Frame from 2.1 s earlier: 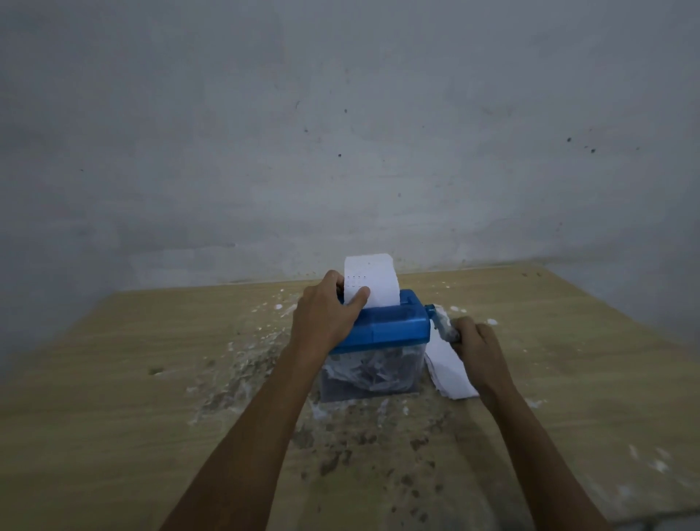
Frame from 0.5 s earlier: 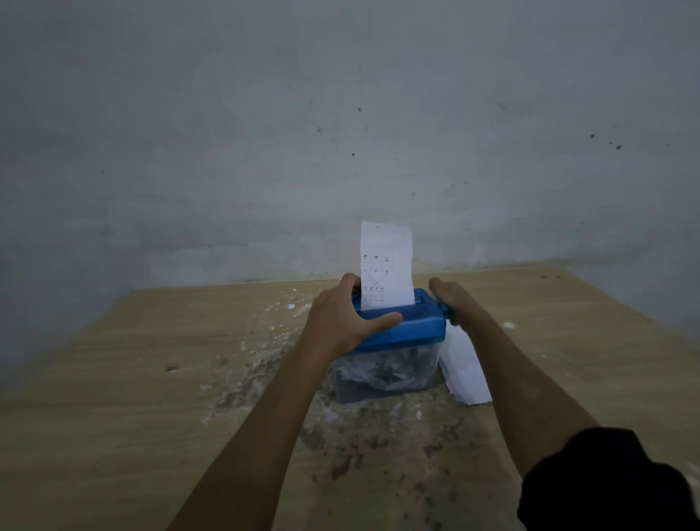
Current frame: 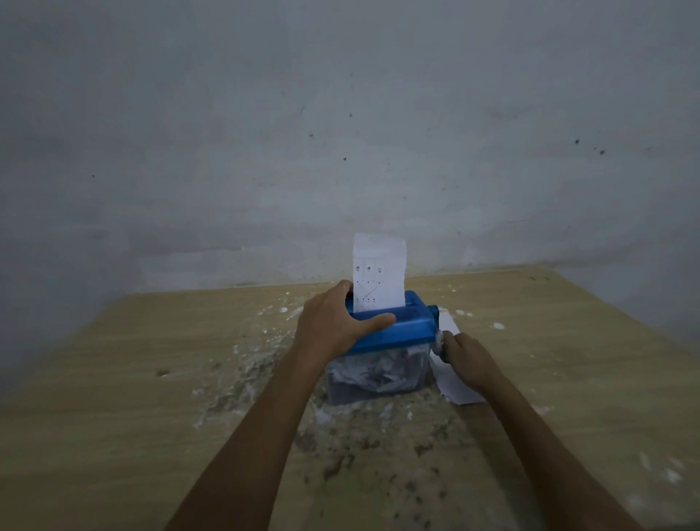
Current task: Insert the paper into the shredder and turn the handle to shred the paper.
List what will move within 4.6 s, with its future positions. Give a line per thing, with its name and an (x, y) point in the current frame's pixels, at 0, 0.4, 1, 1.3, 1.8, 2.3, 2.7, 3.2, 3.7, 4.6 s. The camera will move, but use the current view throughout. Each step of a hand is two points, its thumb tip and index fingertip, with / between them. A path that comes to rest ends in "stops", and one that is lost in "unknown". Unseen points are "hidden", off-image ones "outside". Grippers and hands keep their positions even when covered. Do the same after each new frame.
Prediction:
white paper strip with dot markings: (380, 274) (379, 277) (382, 280) (384, 281) (386, 286) (387, 290) (387, 294) (388, 297) (388, 299) (382, 307)
right hand: (443, 347)/(445, 356) (459, 314)/(452, 332) (445, 259)/(437, 284) (432, 264)/(429, 289) (435, 340)/(436, 346) (458, 330)/(454, 349) (451, 263)/(448, 288) (433, 272)/(431, 299) (437, 329)/(436, 337) (457, 274)/(454, 298)

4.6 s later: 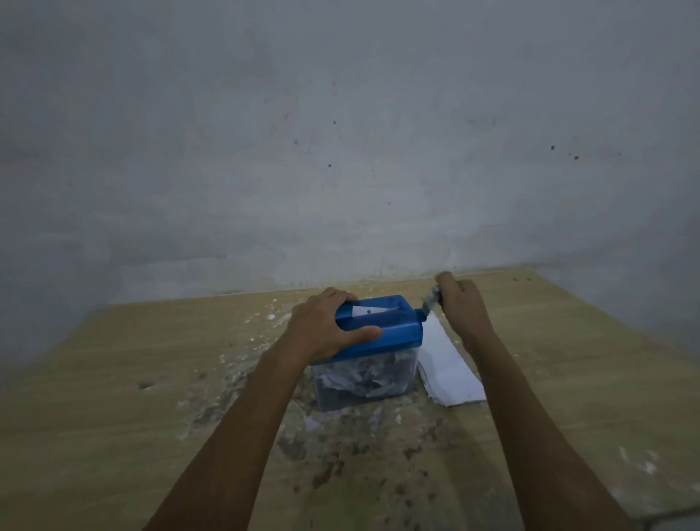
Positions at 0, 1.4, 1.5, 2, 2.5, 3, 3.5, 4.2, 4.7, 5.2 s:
blue hand-crank paper shredder: (365, 351) (366, 353) (368, 352) (369, 351) (368, 352) (351, 357) stops
plain white paper strip: (447, 365) (447, 365) (447, 365) (447, 365) (447, 365) (447, 365) (455, 369) (451, 366) (447, 363) (460, 359)
left hand: (378, 327)/(357, 300) (380, 327)/(357, 299) (381, 328)/(357, 298) (384, 325)/(357, 298) (385, 335)/(356, 298) (363, 343)/(343, 299) stops
right hand: (441, 277)/(439, 301) (440, 277)/(442, 301) (437, 267)/(439, 292) (430, 340)/(428, 341) (448, 335)/(448, 361) (437, 373)/(470, 362) (463, 363)/(469, 360) (446, 371)/(472, 366) (450, 369)/(466, 360) (473, 350)/(474, 355)

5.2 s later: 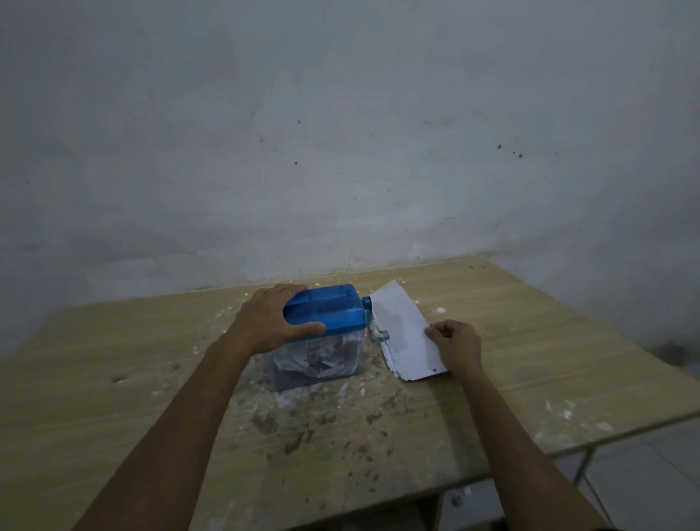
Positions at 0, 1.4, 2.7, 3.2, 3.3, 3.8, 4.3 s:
plain white paper strip: (408, 331) (313, 262) (304, 246) (309, 249) (308, 249) (302, 241) (302, 241)
left hand: (325, 324)/(306, 286) (306, 263)/(303, 277) (297, 270)/(291, 277) (301, 270)/(291, 270) stops
right hand: (428, 329)/(429, 334) (363, 213)/(361, 224) (379, 330)/(379, 346) (387, 295)/(392, 331) (387, 278)/(391, 315) (384, 249)/(378, 275) (367, 246)/(364, 276)

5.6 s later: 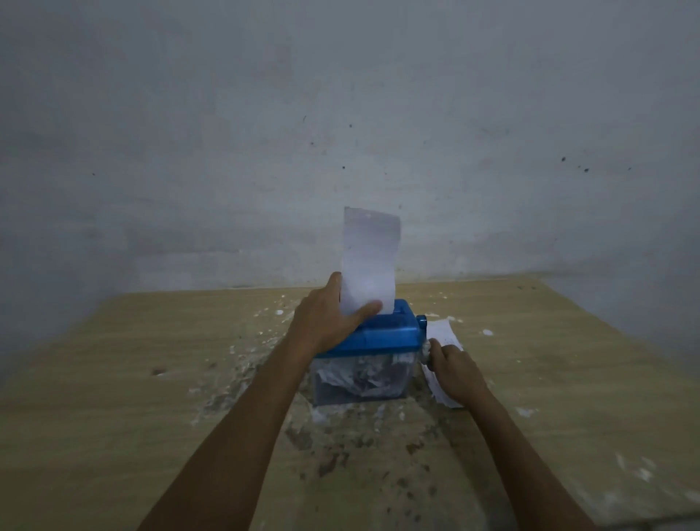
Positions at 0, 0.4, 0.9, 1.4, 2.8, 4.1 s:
plain white paper strip: (370, 262) (371, 275) (373, 310) (386, 312) (374, 278) (379, 285)
left hand: (380, 304)/(347, 284) (384, 330)/(345, 289) (354, 328)/(347, 291) (367, 330)/(355, 293) (388, 335)/(356, 304) (389, 335)/(362, 303)
right hand: (428, 354)/(430, 348) (433, 364)/(435, 366) (446, 315)/(444, 334) (442, 272)/(436, 294) (440, 355)/(438, 356) (430, 269)/(424, 291)

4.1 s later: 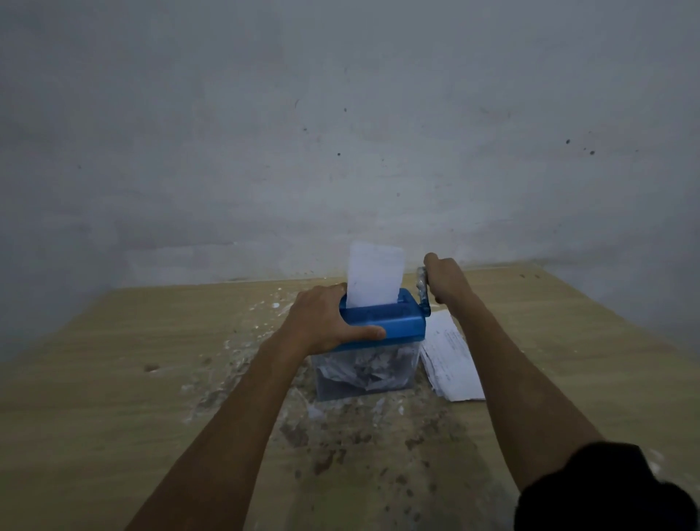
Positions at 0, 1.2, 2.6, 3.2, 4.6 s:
plain white paper strip: (375, 276) (376, 286) (380, 296) (379, 299) hidden
right hand: (428, 257)/(422, 281) (446, 336)/(449, 351) (430, 330)/(427, 337) (450, 333)/(451, 351) (433, 332)/(424, 337)

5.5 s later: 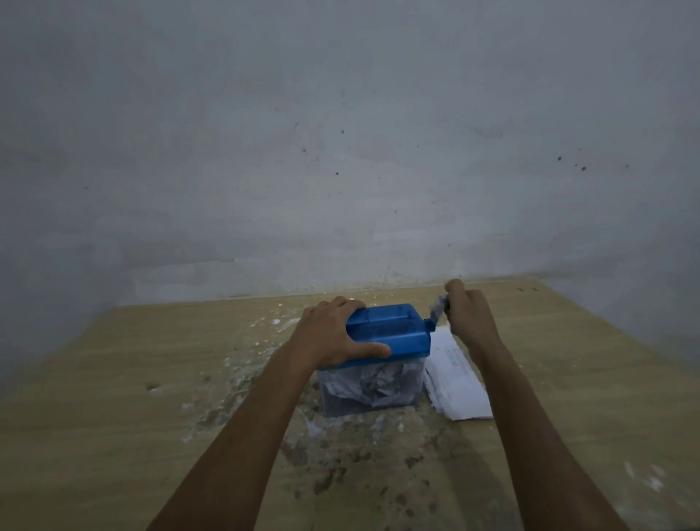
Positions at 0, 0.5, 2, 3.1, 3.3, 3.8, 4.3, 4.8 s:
white paper strip with printed text: (455, 377) (455, 377) (455, 377) (462, 380) (460, 378) (470, 383) (488, 371) (484, 321)
left hand: (388, 345)/(365, 303) (390, 344)/(364, 304) (390, 343)/(364, 302) (388, 342)/(362, 300) (388, 343)/(360, 300) (387, 342)/(361, 300) (388, 341)/(362, 300) (395, 293)/(375, 261)
right hand: (448, 284)/(442, 309) (430, 340)/(427, 346) (430, 291)/(420, 319) (450, 383)/(479, 371) (452, 382)/(477, 371) (478, 372)/(479, 375) (497, 347)/(505, 368) (477, 287)/(479, 297)

